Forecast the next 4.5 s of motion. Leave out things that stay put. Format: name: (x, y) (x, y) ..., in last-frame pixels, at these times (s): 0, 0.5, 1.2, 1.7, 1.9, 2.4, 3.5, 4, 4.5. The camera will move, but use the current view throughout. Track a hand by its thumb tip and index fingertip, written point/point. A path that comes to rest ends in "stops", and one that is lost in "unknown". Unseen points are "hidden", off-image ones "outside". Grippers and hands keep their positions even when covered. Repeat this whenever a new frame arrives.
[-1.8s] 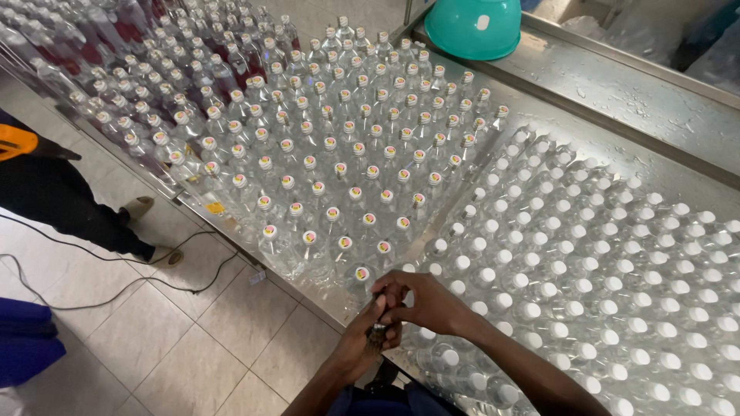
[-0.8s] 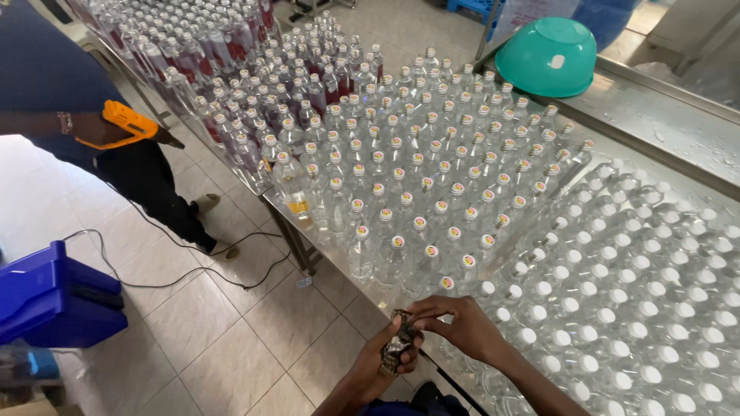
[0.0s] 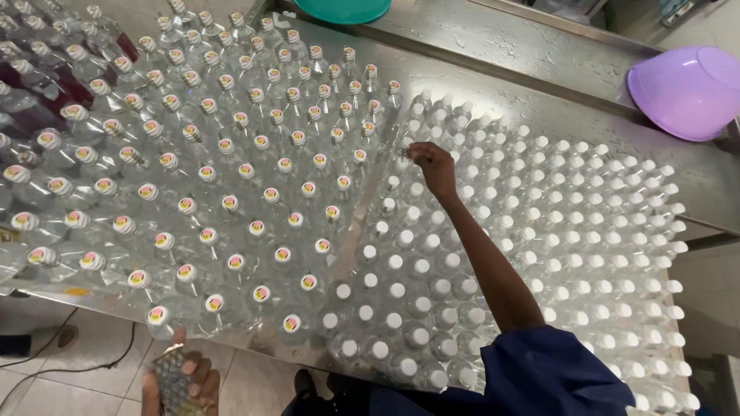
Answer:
bundle of striped shrink sleeves: (176, 381) (180, 370) (164, 378) (169, 376) (203, 357) (264, 342) (308, 333) (282, 341) (276, 345)
striped clear shrink sleeve: (410, 154) (403, 158) (402, 160) (399, 157) (392, 153) stops
striped clear shrink sleeve: hidden hidden hidden hidden hidden hidden (344, 248) (399, 133) (402, 143)
left hand: (146, 373)/(183, 332) (157, 362)/(192, 326) (142, 369)/(179, 331) (146, 365)/(186, 326) (180, 335)/(216, 304) (248, 305)/(273, 307) (303, 307)/(334, 289) (271, 323)/(299, 303) (263, 325)/(294, 305)
right hand: (413, 152)/(410, 146) (400, 163)/(399, 158) (404, 167)/(404, 166) (400, 169)/(400, 155) (397, 172)/(388, 141) (260, 339)/(248, 312) (355, 254)/(345, 237) (399, 128)/(393, 125) (403, 143)/(401, 143)

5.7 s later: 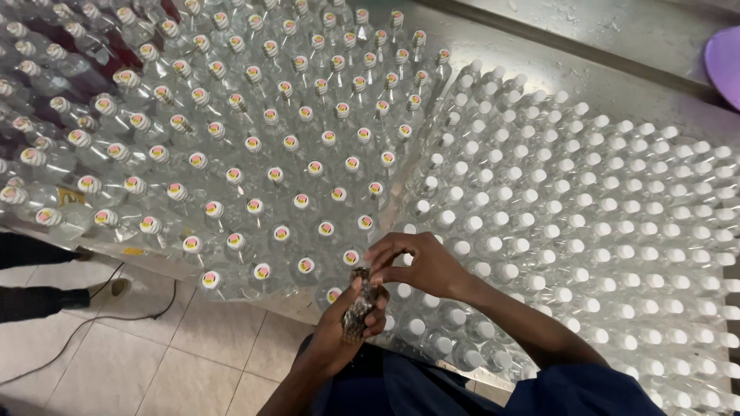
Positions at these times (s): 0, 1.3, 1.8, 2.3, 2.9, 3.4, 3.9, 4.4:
bundle of striped shrink sleeves: (358, 306) hidden hidden (303, 312) (346, 282) (323, 289) (317, 291) (318, 302)
striped clear shrink sleeve: (367, 275) (460, 85) (463, 93) (462, 86) (452, 102) stops
right hand: (371, 279)/(366, 261) (463, 86)/(457, 80) (459, 99)/(459, 94) (458, 109)/(459, 94) (357, 278)/(350, 255) (326, 334)/(320, 285) (323, 310)/(322, 296) (334, 319)/(323, 310)

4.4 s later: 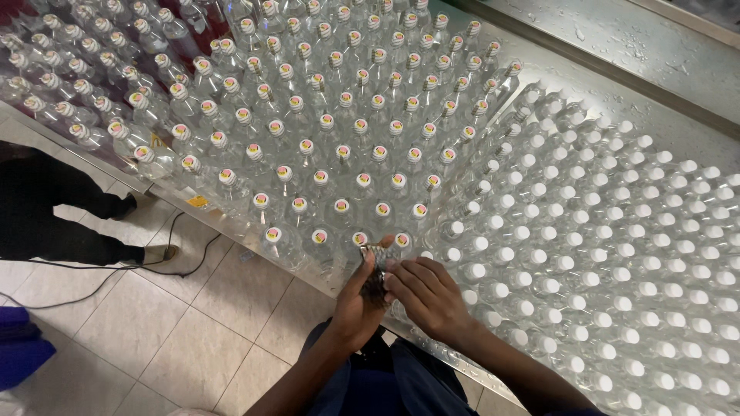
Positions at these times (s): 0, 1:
bundle of striped shrink sleeves: (375, 275) (392, 279)
left hand: (369, 255)/(391, 239) (405, 272)/(410, 242)
right hand: (397, 288)/(386, 279) (424, 277)/(417, 260)

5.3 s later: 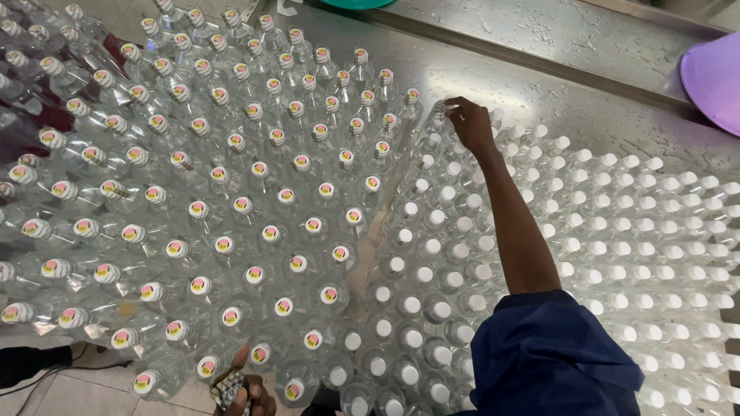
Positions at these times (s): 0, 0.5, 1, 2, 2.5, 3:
bundle of striped shrink sleeves: hidden hidden (238, 392) outside outside (287, 415)
striped clear shrink sleeve: (447, 109) (446, 117) (447, 110) (424, 156) stops
right hand: (450, 113)/(443, 103) (440, 121)/(443, 118) (442, 127)/(446, 101) outside outside outside

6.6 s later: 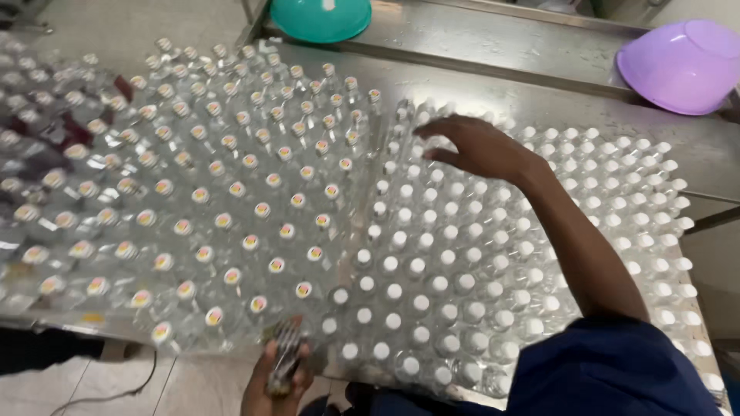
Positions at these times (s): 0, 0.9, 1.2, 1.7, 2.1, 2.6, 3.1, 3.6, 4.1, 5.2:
bundle of striped shrink sleeves: (283, 356) outside outside (359, 388) (331, 382) (337, 380) (354, 371) (369, 366) (354, 378) (345, 388)
striped clear shrink sleeve: hidden hidden outside (379, 375) (372, 319) (375, 321) (375, 327) (379, 332) stops
left hand: (276, 342)/(303, 325) outside outside (348, 381)/(367, 365) (320, 372)/(343, 363) (329, 365)/(354, 363) (347, 361)/(369, 355) (363, 350)/(388, 357) (348, 362)/(362, 349) (339, 371)/(366, 375)
right hand: (424, 162)/(414, 142) outside outside (385, 371)/(375, 359) (374, 322)/(368, 310) (380, 321)/(372, 310) (383, 329)/(373, 319) (382, 343)/(380, 318) (386, 349)/(378, 329) (389, 295)/(385, 281)

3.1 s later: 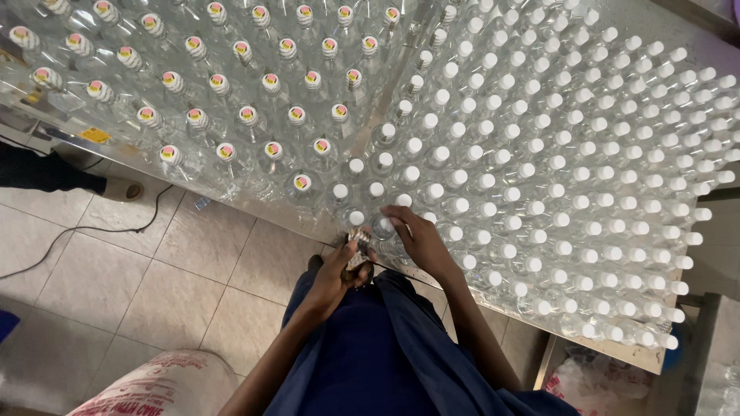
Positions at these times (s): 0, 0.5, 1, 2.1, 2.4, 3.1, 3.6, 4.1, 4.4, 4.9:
bundle of striped shrink sleeves: (357, 252) (371, 253) (357, 257) (348, 261) (341, 258) (341, 253) (342, 250) (349, 254) (343, 265) (325, 265)
left hand: (353, 241)/(374, 242) (368, 238)/(390, 250) (356, 238)/(368, 236) (346, 244)/(369, 256) (338, 240)/(362, 254) (339, 233)/(364, 249) (340, 237)/(360, 245) (346, 239)/(363, 236) (343, 242)/(371, 248) (328, 246)/(353, 252)
right hand: (392, 220)/(384, 210) (388, 233)/(391, 212) (393, 237)/(389, 217) (404, 192)/(403, 178) (406, 189)/(400, 180) (407, 212)/(405, 196) (404, 211)/(403, 186) (361, 243)/(363, 217) (354, 252)/(356, 219) (345, 245)/(349, 219)

